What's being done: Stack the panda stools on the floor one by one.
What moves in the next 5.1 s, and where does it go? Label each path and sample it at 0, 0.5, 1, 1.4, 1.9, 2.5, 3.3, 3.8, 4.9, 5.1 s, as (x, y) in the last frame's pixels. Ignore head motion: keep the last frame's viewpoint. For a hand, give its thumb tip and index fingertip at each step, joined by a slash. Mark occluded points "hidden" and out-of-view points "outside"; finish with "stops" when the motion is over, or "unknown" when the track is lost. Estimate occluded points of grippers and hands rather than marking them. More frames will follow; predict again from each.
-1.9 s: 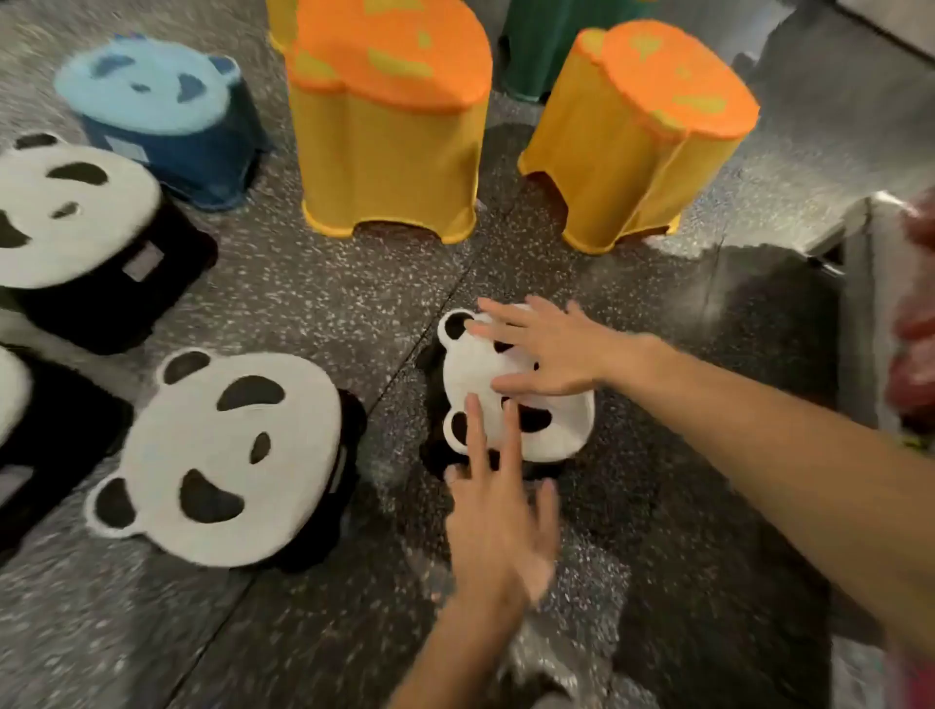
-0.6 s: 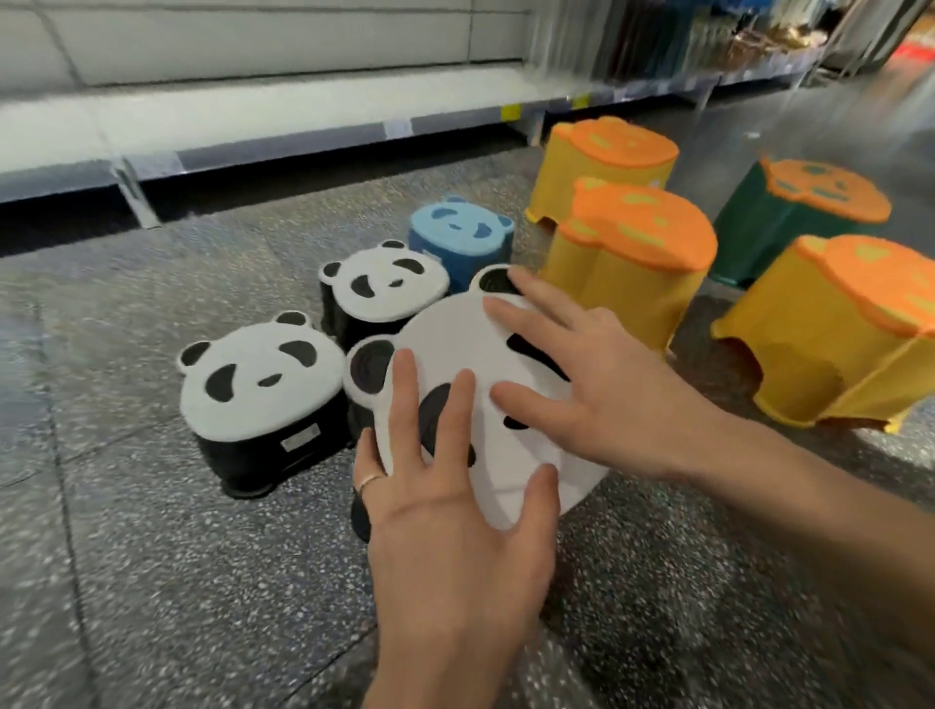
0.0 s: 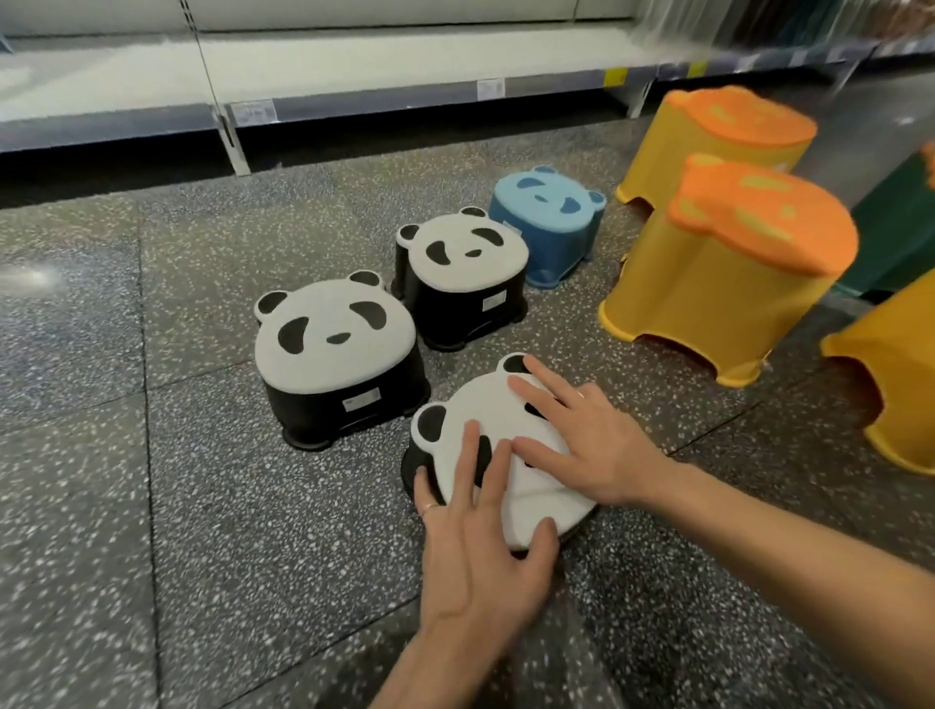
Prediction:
black and white panda stool: (500, 456) (506, 448) (511, 443) (499, 441) (409, 255) (323, 324) (314, 309) stops
black and white panda stool: (462, 275) (462, 275) (462, 275) (462, 275) (462, 275) (462, 275) (448, 260) (471, 263) (325, 281) (332, 277)
left hand: (553, 516)/(509, 433) (466, 444)/(511, 396) (478, 461)/(477, 380) (472, 507)/(476, 402) (377, 338)/(354, 212) (315, 357)/(285, 290) (460, 258)/(443, 201) (483, 261)/(456, 233) (335, 292)/(305, 263) (395, 269)/(378, 219)
right hand: (515, 442)/(511, 378) (525, 453)/(546, 388) (547, 505)/(558, 390) (522, 509)/(538, 401) (446, 286)/(446, 184) (338, 311)/(330, 266) (450, 239)/(450, 210) (464, 242)/(465, 220) (330, 292)/(309, 248) (378, 257)/(364, 222)

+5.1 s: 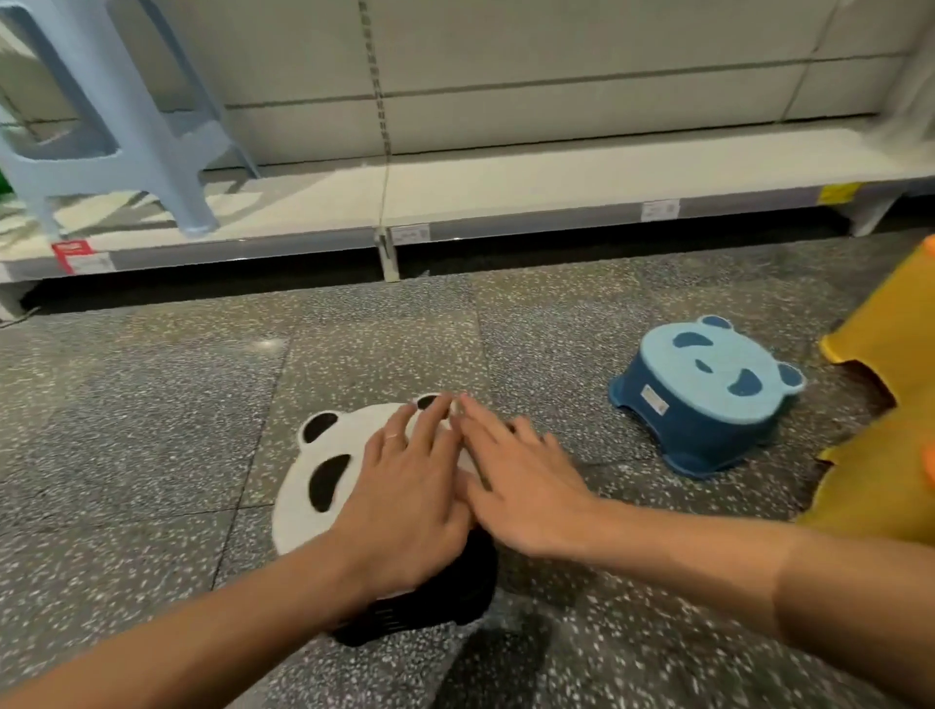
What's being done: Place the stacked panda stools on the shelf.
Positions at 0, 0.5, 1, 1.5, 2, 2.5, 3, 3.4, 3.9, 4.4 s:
blue panda stool: (706, 392) (710, 389) (696, 388) (551, 300) (366, 489) (385, 498) (382, 507) (377, 575) (371, 689) (393, 675)
left hand: (468, 492)/(466, 415) (693, 395)/(694, 365) (710, 383)/(696, 341) (577, 344)/(557, 249) (382, 564)/(355, 451) (381, 547)/(364, 452) (409, 498)/(393, 398) (391, 595)/(375, 464) (341, 540)/(364, 552) (381, 582)/(374, 512)
right hand: (452, 469)/(452, 410) (725, 372)/(753, 345) (716, 379)/(735, 352) (581, 321)/(589, 250) (373, 491)/(361, 416) (394, 493)/(380, 427) (388, 464)/(384, 407) (392, 517)/(378, 440) (355, 573)/(376, 553) (385, 524)/(398, 480)

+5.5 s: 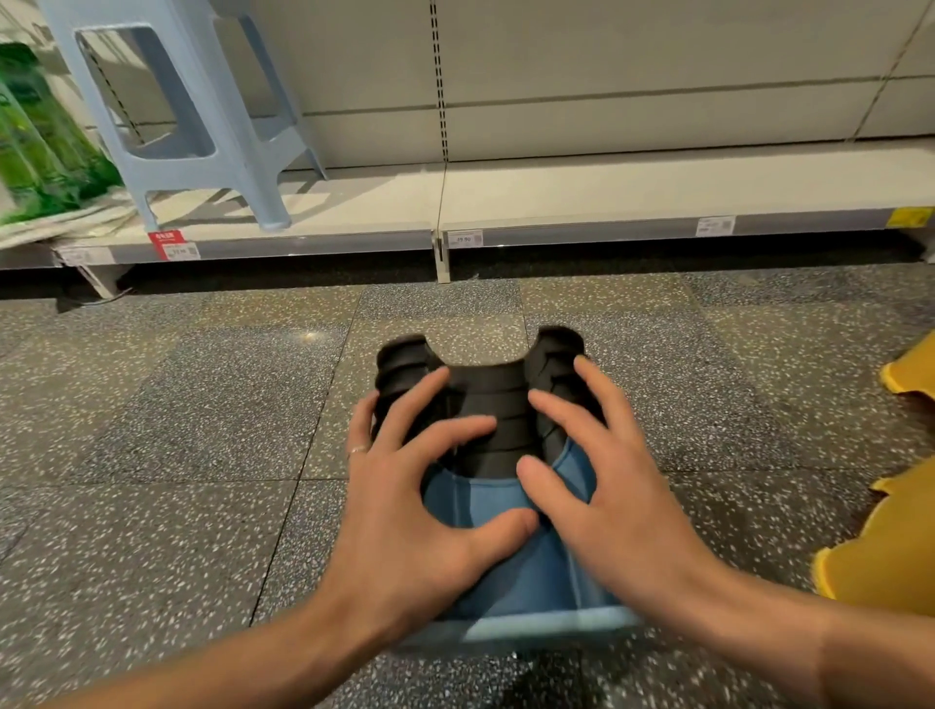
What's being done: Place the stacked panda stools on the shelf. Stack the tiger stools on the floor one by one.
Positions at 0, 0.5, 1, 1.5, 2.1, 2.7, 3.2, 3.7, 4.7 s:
black and white panda stool: (489, 456) (753, 47) outside (559, 1) (503, 98) (510, 100) (532, 89) hidden hidden
black and white panda stool: (489, 417) outside outside outside (504, 86) (510, 87) (533, 84) hidden hidden
black and white panda stool: (485, 377) outside outside outside (502, 73) (510, 74) (534, 74) hidden hidden
black and white panda stool: (489, 471) (715, 106) outside (556, 18) (502, 103) (508, 103) (531, 91) hidden hidden
blue panda stool: (511, 556) (609, 328) (696, 178) (551, 174) (519, 193) (506, 199) (507, 173) (507, 173) hidden
yellow tiger stool with orange seat: (884, 548) (884, 548) (884, 548) (884, 548) (884, 548) (884, 548) (884, 548) (884, 548) outside
left hand: (535, 526)/(503, 429) (740, 190)/(709, 72) outside (570, 61)/(554, 27) (518, 114)/(504, 101) (518, 112)/(508, 104) (557, 165)/(553, 151) (820, 252)/(828, 228) outside
right hand: (521, 461)/(524, 386) (714, 145)/(738, 50) outside (562, 47)/(574, 18) (511, 108)/(523, 97) (516, 106)/(520, 100) (562, 156)/(567, 137) (834, 232)/(846, 204) outside

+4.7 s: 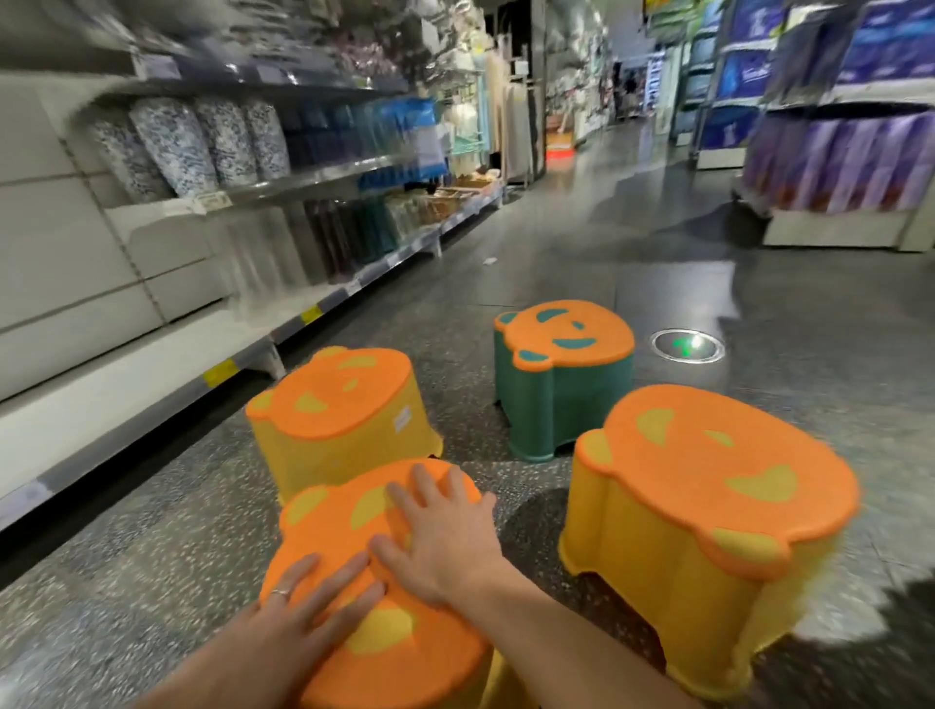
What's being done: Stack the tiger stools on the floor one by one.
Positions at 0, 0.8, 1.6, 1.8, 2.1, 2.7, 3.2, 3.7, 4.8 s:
yellow tiger stool with orange seat: (387, 592) (460, 601) (485, 609) (492, 605) (503, 568) stops
yellow tiger stool with orange seat: (704, 519) (704, 519) (704, 519) (704, 519) (714, 523) (882, 599) (819, 538) (890, 649) (915, 359)
left hand: (332, 608)/(369, 586) (330, 548)/(410, 506) (468, 585)/(449, 516) (473, 574)/(463, 508) (737, 591)/(696, 487) (775, 608)/(822, 526) (893, 593)/(823, 488) (889, 590)/(840, 523) outside/(843, 216)
right hand: (377, 535)/(397, 482) (475, 578)/(530, 538) (498, 557)/(508, 495) (554, 498)/(558, 457) (684, 485)/(689, 451) (838, 572)/(850, 553) (804, 457)/(807, 416) outside outside

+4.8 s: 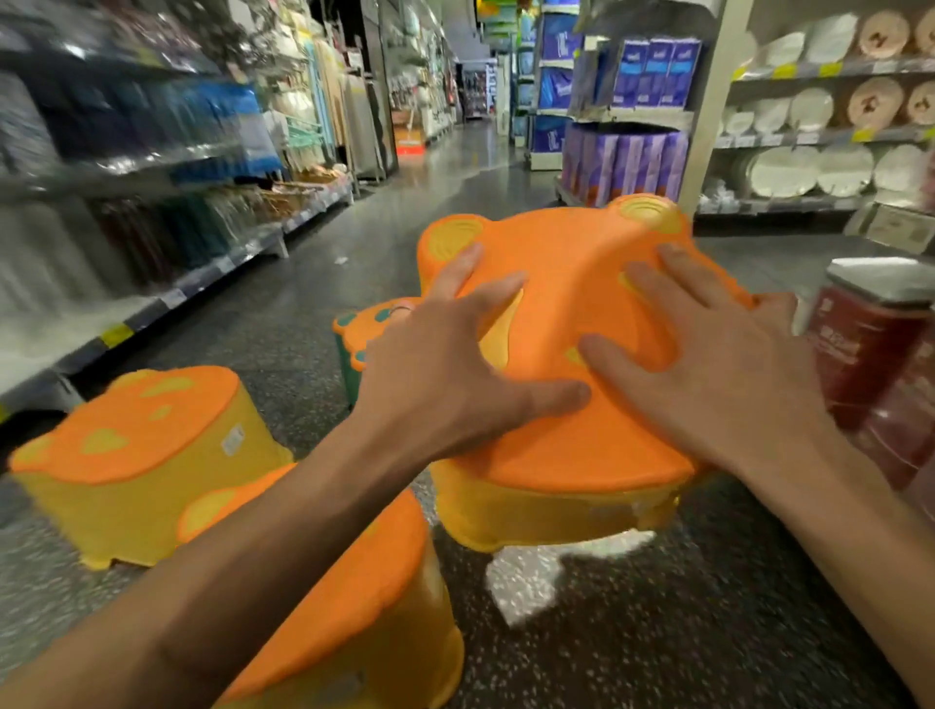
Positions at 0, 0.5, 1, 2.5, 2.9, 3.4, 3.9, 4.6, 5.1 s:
yellow tiger stool with orange seat: (570, 373) (266, 491) (291, 585) (235, 506) (235, 506) (235, 506) hidden hidden hidden
yellow tiger stool with orange seat: (149, 460) (149, 460) (149, 460) (140, 491) (67, 450) outside (223, 398) (294, 545) (294, 545)
left hand: (593, 393)/(533, 267) (259, 445)/(215, 338) (280, 570)/(250, 491) (100, 468)/(62, 457) (20, 455)/outside outside (89, 401)/(115, 339) (235, 450)/(243, 393) outside/(47, 43)
right hand: (586, 337)/(635, 258) (259, 404)/(326, 332) (288, 527)/(328, 467) (117, 454)/(143, 415) (44, 441)/(74, 381) outside (113, 346)/(229, 264) (238, 389)/(270, 354) outside

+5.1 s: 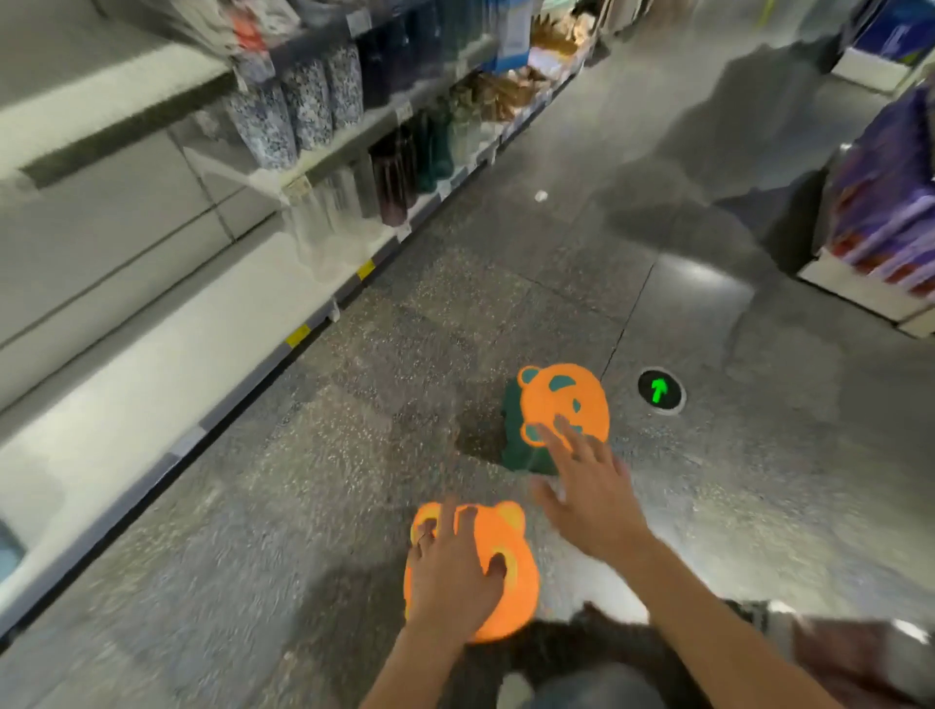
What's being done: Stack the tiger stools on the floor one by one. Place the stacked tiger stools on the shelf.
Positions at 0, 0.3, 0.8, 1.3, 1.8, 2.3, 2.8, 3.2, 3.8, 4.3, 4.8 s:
yellow tiger stool with orange seat: hidden hidden hidden hidden hidden hidden hidden hidden hidden (469, 562) (479, 612)
yellow tiger stool with orange seat: hidden hidden hidden hidden hidden hidden hidden hidden hidden (469, 572) (475, 632)
yellow tiger stool with orange seat: (470, 570) (470, 570) (470, 570) (470, 570) (470, 570) (470, 570) hidden hidden hidden (469, 584) (473, 657)
green tiger stool with orange seat: (558, 415) (558, 415) (558, 415) (552, 413) (567, 397) (581, 474) (497, 558) (472, 568) (474, 607) (475, 685) outside
left hand: (503, 555)/(476, 505) (596, 480)/(545, 437) (621, 418)/(581, 405) (595, 415)/(557, 414) (580, 431)/(550, 394) (563, 509)/(538, 450) (495, 587)/(476, 529) (463, 589)/(447, 552) (460, 520)/(452, 540) (469, 615)/(435, 581) (472, 658)/(445, 627)
right hand: (533, 482)/(538, 431) (621, 404)/(604, 364) (611, 398)/(591, 372) (580, 408)/(551, 380) (580, 414)/(584, 368) (561, 514)/(598, 458) (494, 604)/(520, 546) (502, 603)/(497, 558) (494, 526)/(495, 509) (499, 631)/(518, 597) (485, 653)/(504, 616)

